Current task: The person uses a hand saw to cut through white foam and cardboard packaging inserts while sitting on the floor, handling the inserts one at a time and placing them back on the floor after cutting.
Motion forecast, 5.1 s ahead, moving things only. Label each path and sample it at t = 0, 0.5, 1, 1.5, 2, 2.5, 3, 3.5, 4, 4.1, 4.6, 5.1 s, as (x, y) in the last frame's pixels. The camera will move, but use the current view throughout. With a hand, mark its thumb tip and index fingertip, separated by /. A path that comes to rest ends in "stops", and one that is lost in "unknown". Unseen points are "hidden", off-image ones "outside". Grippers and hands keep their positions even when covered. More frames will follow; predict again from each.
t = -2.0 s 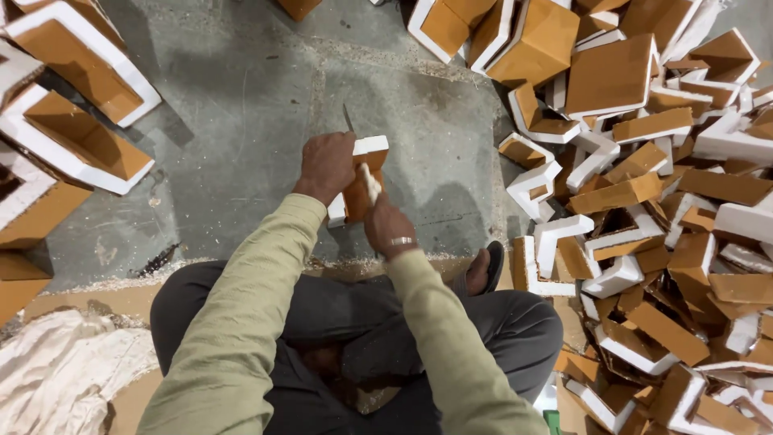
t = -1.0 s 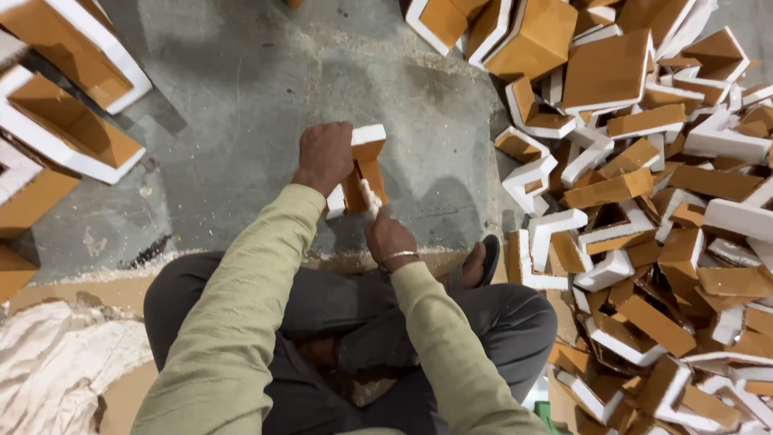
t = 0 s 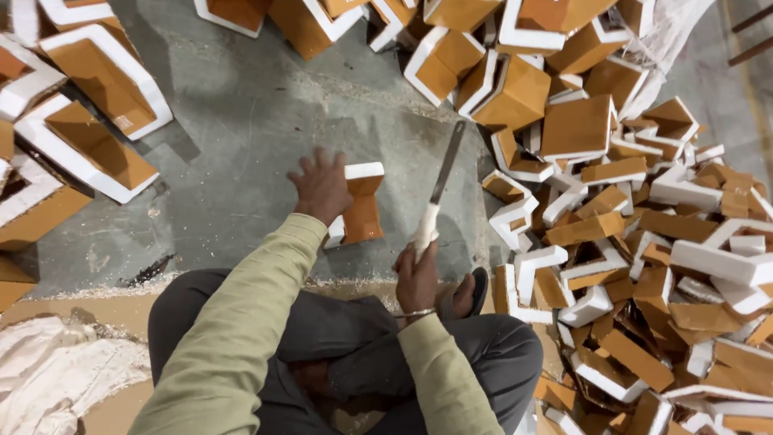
hand saw with white handle: (436, 199) (426, 174) (451, 178) (405, 200) (379, 202) (376, 203) (375, 217) (395, 197) (385, 193) (384, 191) (387, 219) (379, 195)
foam and cardboard corner insert, orange inside: (358, 203) (378, 179) (412, 154) (366, 150) (355, 158) (354, 160) (361, 165) (381, 163) (361, 168) (359, 168) (357, 170) (354, 162)
left hand: (342, 192)/(342, 162) (361, 185)/(348, 130) (403, 202)/(371, 140) (365, 181)/(329, 159) (354, 183)/(327, 173) (353, 184)/(326, 174) (352, 185)/(351, 187) (379, 185)/(370, 158) (366, 195)/(365, 179) (364, 196)/(364, 178) (361, 195)/(362, 183) (360, 189)/(361, 180)
right hand: (409, 245)/(425, 230) (395, 209)/(404, 205) (417, 201)/(417, 202) (398, 240)/(406, 241) (379, 246)/(393, 243) (377, 247)/(391, 240) (377, 263)/(393, 256) (390, 242)/(402, 244) (390, 234)/(402, 229) (389, 233)/(401, 228) (391, 262)/(406, 249) (385, 241)/(395, 237)

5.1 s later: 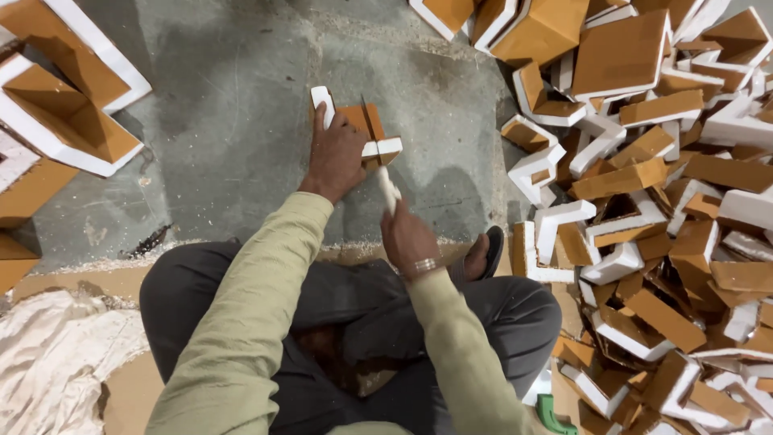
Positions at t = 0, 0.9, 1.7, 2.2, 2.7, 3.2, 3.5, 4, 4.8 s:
hand saw with white handle: (382, 167) (376, 162) (390, 222) (387, 201) (385, 205) (376, 190) (385, 217) (353, 188) (366, 222)
foam and cardboard corner insert, orange inside: (355, 129) (357, 131) (363, 152) (357, 156) (358, 149) (356, 145) (359, 147) (705, 188) (251, 145)
left hand: (361, 160)/(362, 150) (368, 161)/(365, 147) (367, 171)/(365, 146) (415, 160)/(381, 146) (411, 131)/(373, 127) (404, 131)/(373, 120) (396, 113)/(372, 108) (725, 153)/(703, 105) (249, 83)/(226, 81)
right hand: (388, 218)/(399, 213) (383, 199)/(394, 198) (400, 266)/(412, 261) (396, 238)/(406, 236) (392, 245)/(404, 241) (384, 217)/(389, 217) (398, 252)/(408, 248) (371, 257)/(375, 238) (384, 258)/(390, 246)

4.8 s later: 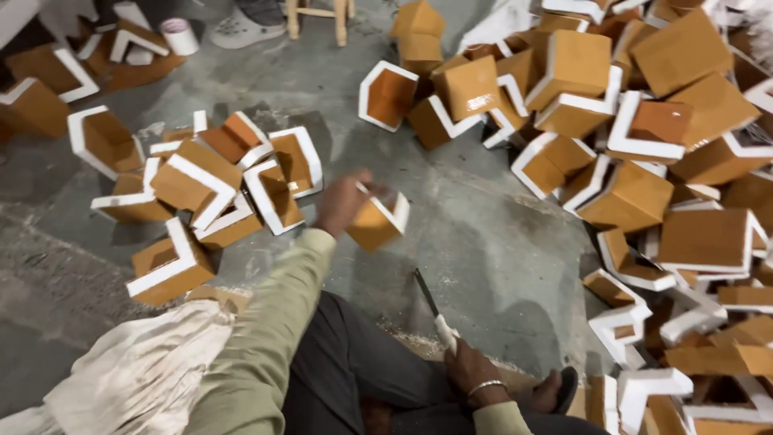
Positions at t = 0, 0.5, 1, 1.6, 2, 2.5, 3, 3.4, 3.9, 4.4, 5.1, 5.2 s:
hand saw with white handle: (436, 314) (436, 307) (594, 250) outside (525, 251) (475, 283) (464, 284) (464, 285) (464, 283) (463, 283) (458, 251) (457, 253)
foam and cardboard corner insert, orange inside: (377, 217) (260, 141) stops
foam and cardboard corner insert, brown inside: (705, 239) (705, 239) (705, 239) (702, 238) (494, 254) (449, 272) (449, 269) (449, 270) (450, 270) (448, 270) stops
left hand: (381, 189)/(367, 187) (237, 156)/(228, 155) (464, 288)/(457, 282) (465, 299)/(461, 289) (468, 253)/(455, 238) (445, 260)/(433, 237) (442, 257)/(433, 234) (444, 257)/(439, 234) (448, 254)/(446, 245) (444, 254)/(445, 245) stops
right hand: (448, 351)/(455, 343) (448, 342)/(459, 334) (568, 280)/(578, 279) (716, 254)/(745, 271) (500, 282)/(518, 273) (467, 316)/(474, 320) (459, 324)/(477, 319) (460, 325)/(473, 325) (460, 321)/(473, 325) (459, 322)/(472, 325) (456, 291)/(468, 291) (455, 293)/(469, 292)

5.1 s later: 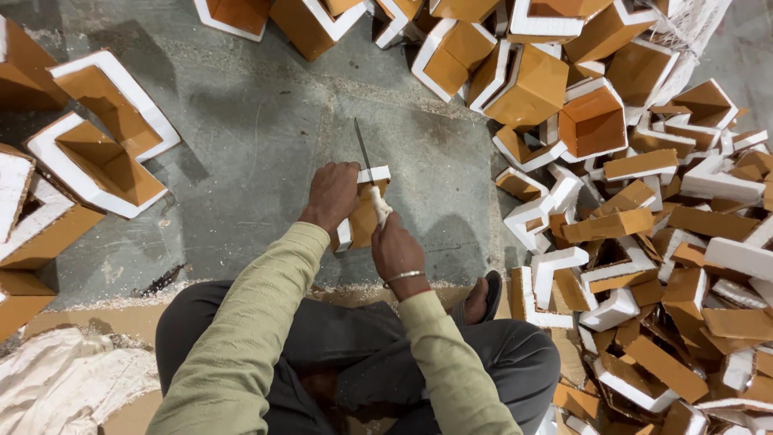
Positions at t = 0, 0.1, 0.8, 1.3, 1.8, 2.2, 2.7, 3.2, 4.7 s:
hand saw with white handle: (372, 184) (371, 185) (384, 235) (380, 233) (379, 233) (378, 235) (379, 242) (380, 241) (387, 222)
left hand: (352, 187)/(354, 178) (353, 188)/(353, 179) (353, 186)/(353, 179) (352, 184)/(354, 177) (353, 187)/(355, 179) (353, 189)/(356, 181) (353, 190)/(356, 180) (352, 184)/(354, 176) (350, 140)/(339, 133)
right hand: (377, 229)/(390, 225) (377, 232)/(391, 226) (385, 268)/(399, 260) (382, 267)/(394, 260) (384, 271)/(397, 257) (382, 272)/(394, 266) (384, 271)/(395, 264) (384, 273)/(397, 263) (386, 262)/(401, 258)

